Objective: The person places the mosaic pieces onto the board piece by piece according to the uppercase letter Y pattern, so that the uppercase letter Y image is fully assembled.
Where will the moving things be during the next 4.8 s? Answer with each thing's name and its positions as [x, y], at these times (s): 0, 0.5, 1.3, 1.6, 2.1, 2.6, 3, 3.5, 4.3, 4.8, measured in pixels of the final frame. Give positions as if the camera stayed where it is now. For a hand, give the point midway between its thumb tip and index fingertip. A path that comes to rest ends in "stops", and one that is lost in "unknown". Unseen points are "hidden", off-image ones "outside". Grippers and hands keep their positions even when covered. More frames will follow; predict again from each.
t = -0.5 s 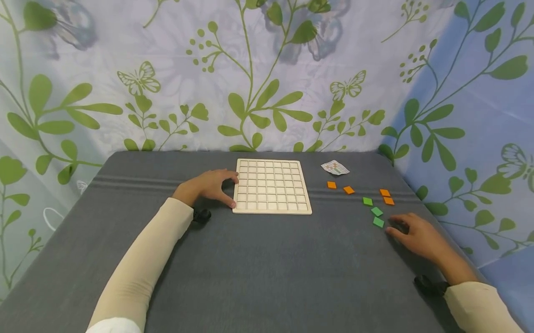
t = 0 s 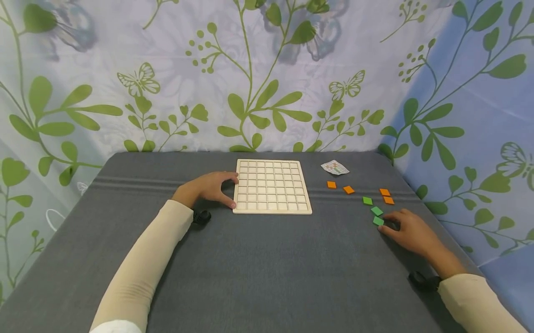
green square mosaic tile: [378, 221] [378, 221] [378, 222] [378, 222] [368, 217] [334, 207] [299, 199] [278, 198] [274, 198] [274, 198]
right hand: [386, 226] [386, 227] [387, 227] [388, 228] [376, 222] [342, 210] [306, 202] [285, 200] [280, 202] [280, 201]

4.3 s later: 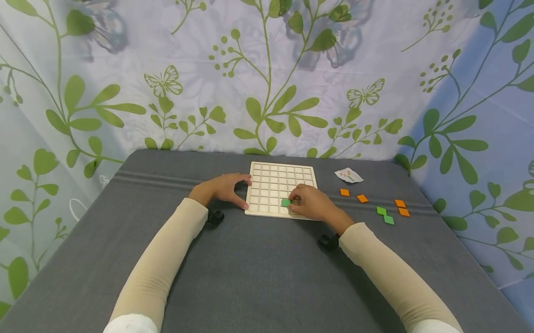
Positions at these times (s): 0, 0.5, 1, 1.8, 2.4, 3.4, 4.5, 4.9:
green square mosaic tile: [389, 219] [389, 219] [389, 219] [389, 219] hidden [390, 219] [329, 200] [300, 195]
right hand: [292, 206] [292, 206] [292, 205] [293, 202] [354, 206] [396, 223] [335, 204] [305, 198]

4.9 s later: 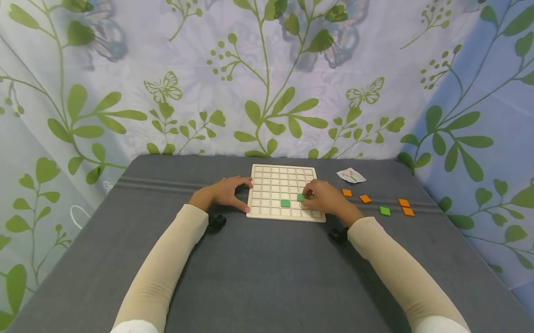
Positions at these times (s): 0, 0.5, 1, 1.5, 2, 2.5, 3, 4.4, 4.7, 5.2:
green square mosaic tile: [301, 197] [288, 195] stops
lime green square mosaic tile: [385, 211] [385, 211] [385, 211] [385, 211] [385, 211] [385, 211] [385, 212] [300, 192] [292, 191] [287, 189]
right hand: [307, 200] [292, 198] [292, 197] [290, 197] [328, 196] [381, 211] [392, 217] [306, 193] [297, 193] [293, 190]

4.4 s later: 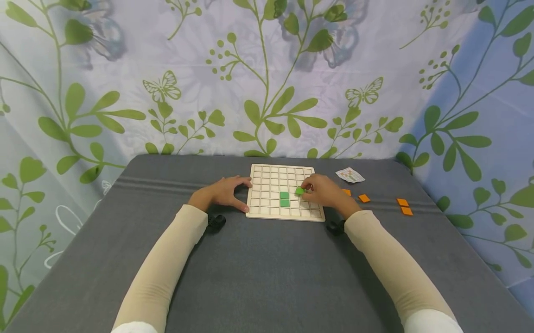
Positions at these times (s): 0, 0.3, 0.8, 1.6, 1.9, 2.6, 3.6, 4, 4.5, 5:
lime green square mosaic tile: [300, 191] [291, 190] [286, 189] stops
right hand: [305, 193] [296, 192] [292, 190] [290, 190] [290, 190] [291, 189] [353, 196] [353, 195] [353, 196] [345, 192]

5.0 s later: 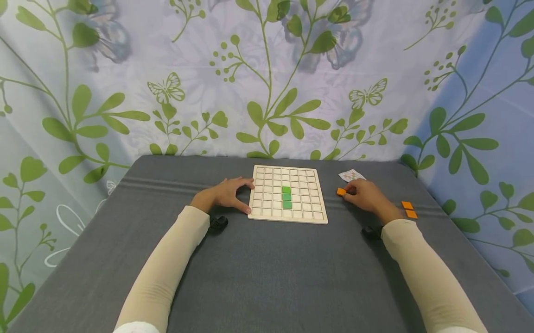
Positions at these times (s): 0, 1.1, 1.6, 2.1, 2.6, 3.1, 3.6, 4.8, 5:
orange square mosaic tile: [341, 191] [277, 174] [268, 175] stops
right hand: [348, 194] [283, 175] [275, 176] [275, 176] [275, 176] [274, 177] [275, 177] [305, 171] [333, 179]

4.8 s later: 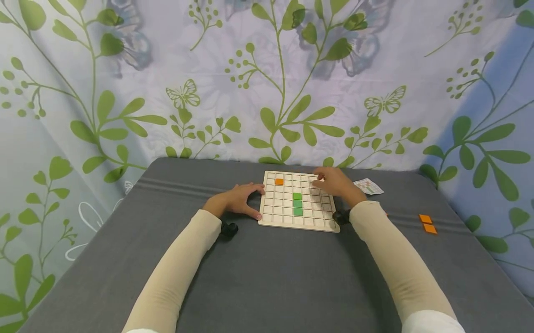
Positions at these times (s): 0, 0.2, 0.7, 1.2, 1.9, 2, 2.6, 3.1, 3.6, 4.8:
orange square mosaic tile: hidden hidden [380, 213] [380, 213] [375, 209] [368, 206] [314, 187] [288, 188] stops
right hand: [317, 178] [345, 188] [382, 215] [387, 217] [381, 213] [374, 208] [319, 189] [294, 189] [292, 190] [352, 193]

